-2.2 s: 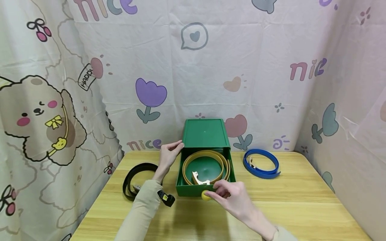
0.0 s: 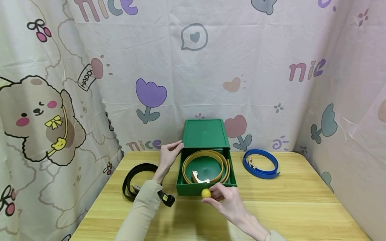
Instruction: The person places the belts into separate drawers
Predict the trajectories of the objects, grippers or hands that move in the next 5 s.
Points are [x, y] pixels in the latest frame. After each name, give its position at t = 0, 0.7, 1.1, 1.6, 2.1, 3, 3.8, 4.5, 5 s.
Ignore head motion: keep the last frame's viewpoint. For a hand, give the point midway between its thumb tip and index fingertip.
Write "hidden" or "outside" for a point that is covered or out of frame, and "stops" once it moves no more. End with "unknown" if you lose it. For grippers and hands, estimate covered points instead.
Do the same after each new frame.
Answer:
green drawer with yellow knob: [206, 187] [206, 184] [206, 183] [206, 180] [206, 179] [207, 175] [207, 173] [207, 170] [207, 169]
right hand: [201, 201] [202, 197] [202, 195] [202, 193] [201, 191] [202, 186] [201, 183] [201, 181] unknown

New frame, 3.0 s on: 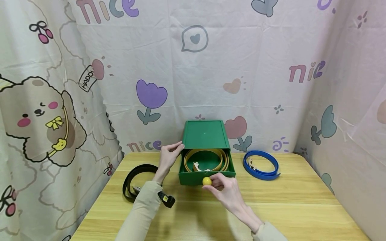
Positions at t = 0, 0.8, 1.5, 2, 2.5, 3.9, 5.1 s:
green drawer with yellow knob: [207, 175] [207, 173] [207, 171] [207, 170] [207, 168] [206, 166] [206, 162]

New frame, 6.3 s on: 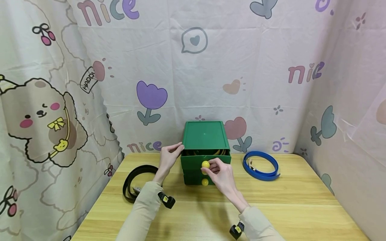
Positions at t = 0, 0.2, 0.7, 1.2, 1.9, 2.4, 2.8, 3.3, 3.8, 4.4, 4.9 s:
right hand: [201, 169] [201, 168] [201, 167] [201, 165] [200, 163] stops

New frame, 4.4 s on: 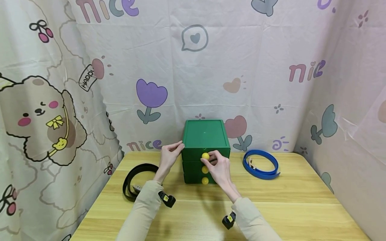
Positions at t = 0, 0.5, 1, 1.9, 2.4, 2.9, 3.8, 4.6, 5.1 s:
right hand: [200, 159] [200, 159] [202, 161] [201, 173] [200, 173] [201, 173] [201, 174] [201, 177] [201, 179]

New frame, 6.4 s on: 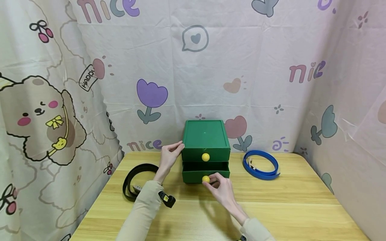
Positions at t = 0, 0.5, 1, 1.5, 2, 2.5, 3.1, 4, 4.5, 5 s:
green drawer with yellow knob: [206, 175] [205, 178] [206, 180] [206, 182] [206, 185] [206, 187] [206, 189] [206, 193] [207, 195] [206, 196]
right hand: [201, 184] [201, 187] [202, 189] [202, 191] [202, 194] [202, 197] [202, 200] [202, 204] [203, 206] [203, 208]

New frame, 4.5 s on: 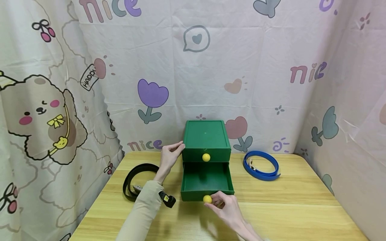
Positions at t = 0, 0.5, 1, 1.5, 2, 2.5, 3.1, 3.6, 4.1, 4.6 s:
green drawer with yellow knob: [207, 195] [207, 197] [207, 198] [207, 200] [207, 201] stops
right hand: [204, 206] [203, 208] [203, 210] [203, 212] [203, 214] [203, 214] [204, 215] [204, 215] [206, 215] [230, 199]

